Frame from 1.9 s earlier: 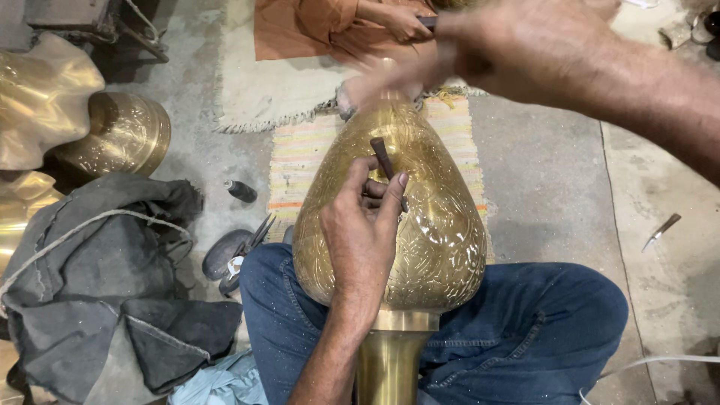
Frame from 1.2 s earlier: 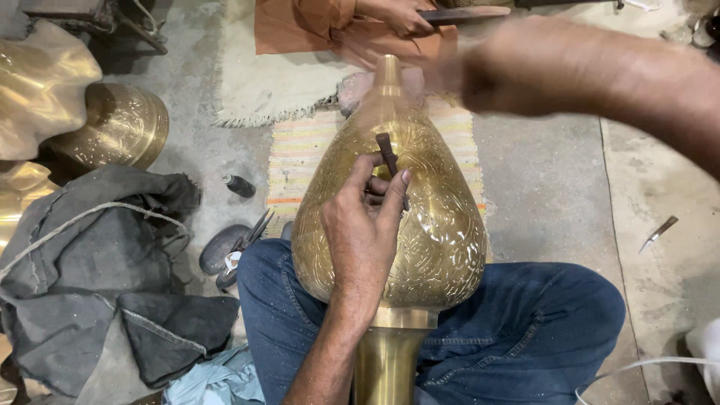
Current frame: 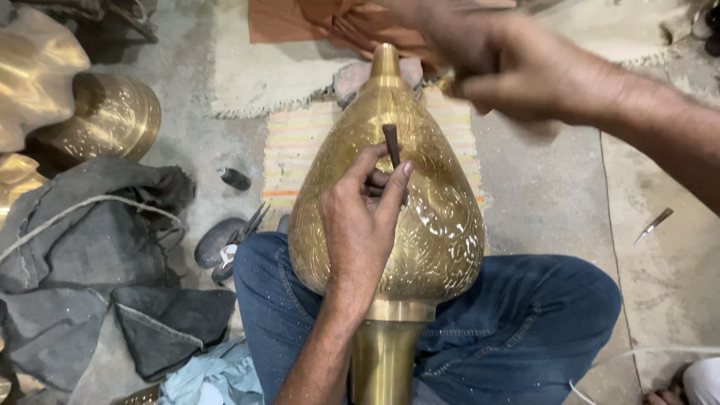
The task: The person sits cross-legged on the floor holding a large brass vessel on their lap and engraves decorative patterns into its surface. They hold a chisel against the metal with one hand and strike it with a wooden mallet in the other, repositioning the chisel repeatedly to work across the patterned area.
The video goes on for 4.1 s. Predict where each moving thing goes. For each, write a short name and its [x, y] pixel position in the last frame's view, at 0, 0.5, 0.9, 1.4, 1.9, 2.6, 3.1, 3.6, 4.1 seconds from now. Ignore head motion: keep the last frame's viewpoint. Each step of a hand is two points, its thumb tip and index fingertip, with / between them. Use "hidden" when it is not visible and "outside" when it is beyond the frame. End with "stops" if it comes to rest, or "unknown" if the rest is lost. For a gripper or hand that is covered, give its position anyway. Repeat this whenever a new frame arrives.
wooden mallet stick: [478, 56] [478, 35] [458, 97] [457, 102] [478, 72] [515, 63] [503, 53] [490, 63] [475, 73]
right hand: [455, 97]/[459, 71] [462, 82]/[467, 65] [488, 93]/[485, 82] [473, 112]/[473, 88] [480, 113]/[476, 85] [476, 89]/[480, 81] [475, 98]/[483, 81] [474, 110]/[477, 89] [475, 108]/[481, 77]

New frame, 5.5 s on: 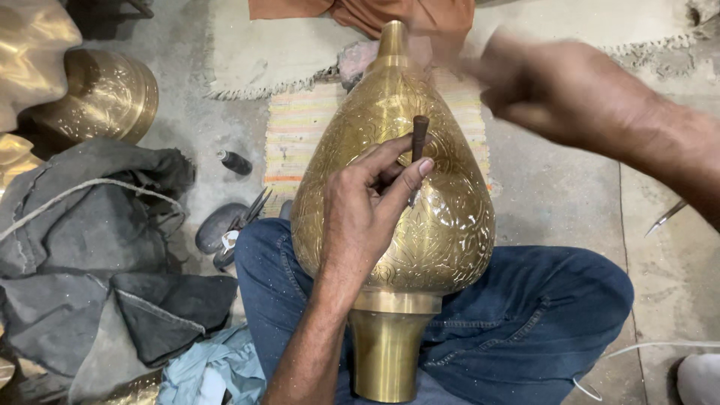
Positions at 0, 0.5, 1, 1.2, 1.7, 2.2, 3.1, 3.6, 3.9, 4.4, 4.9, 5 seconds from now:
small dark metal chisel: [416, 159] [416, 159] [407, 164] [407, 162] [408, 161] [409, 161] [409, 162] [410, 163] [409, 163] [405, 171] [401, 169] [399, 168]
wooden mallet stick: [486, 70] [494, 61] [483, 51] [548, 42] [518, 26] [507, 42] [501, 85] [522, 76] [520, 70] [505, 45] [516, 41] [510, 41]
left hand: [426, 168]/[414, 141] [427, 168]/[412, 138] [418, 176]/[408, 146] [416, 174]/[406, 145] [416, 172]/[406, 145] [419, 170]/[408, 142] [420, 171]/[408, 140] [418, 175]/[406, 148] [419, 175]/[409, 147] [415, 185]/[404, 152] [411, 182]/[405, 149] [410, 181]/[403, 149]
right hand: [500, 117]/[505, 83] [487, 107]/[500, 74] [504, 77]/[506, 42] [502, 44]/[511, 58] [486, 82]/[496, 66] [484, 85]/[493, 71] [487, 112]/[486, 90] [489, 102]/[489, 96] [476, 109]/[482, 88] [485, 97]/[490, 58] [484, 80]/[505, 76] [483, 79]/[500, 79]

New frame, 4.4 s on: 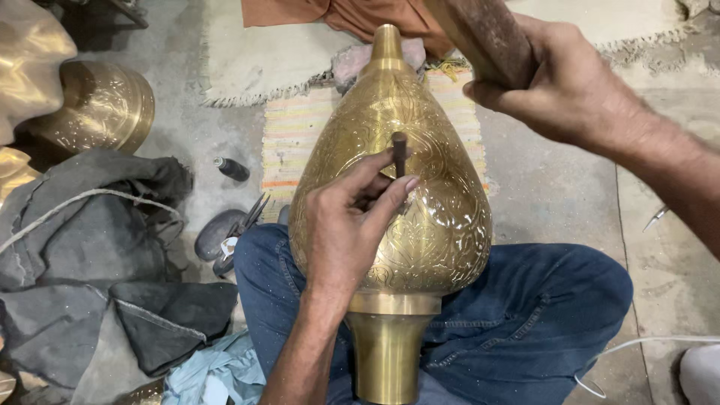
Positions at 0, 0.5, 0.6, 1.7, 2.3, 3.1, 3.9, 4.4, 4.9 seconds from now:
wooden mallet stick: [495, 45] [505, 41] [500, 41] [492, 43] [465, 99] [466, 103] [467, 104] [476, 64] [482, 109]
right hand: [477, 97]/[481, 58] [476, 80]/[496, 76] [474, 79]/[491, 78] [464, 94]/[483, 69] [494, 100]/[489, 81] [496, 100]/[502, 99] [491, 114]/[488, 88] [484, 123]/[495, 97] [496, 144]/[506, 114]

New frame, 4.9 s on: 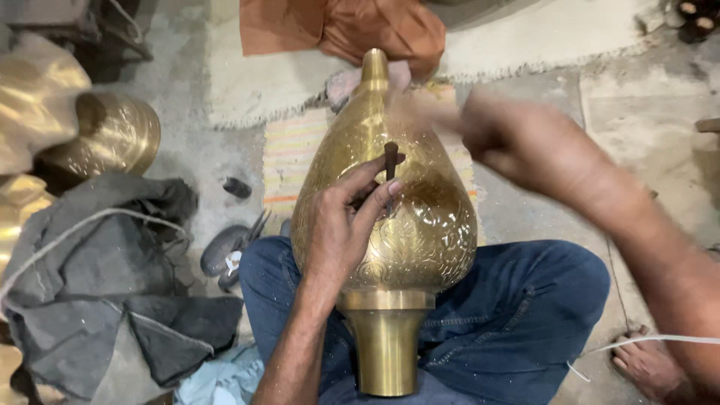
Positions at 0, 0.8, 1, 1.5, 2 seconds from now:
small dark metal chisel: [390, 178] [291, 253] [310, 258] [345, 247] [356, 242]
wooden mallet stick: [461, 121] [716, 357] outside [563, 218] [383, 224]
left hand: [396, 186]/[388, 158] [301, 257]/[300, 244] [319, 258]/[318, 240] [349, 257]/[350, 237] [383, 251]/[366, 216]
right hand: [477, 152]/[483, 125] [705, 330]/[717, 342] outside [540, 264]/[555, 216] [402, 280]/[391, 207]

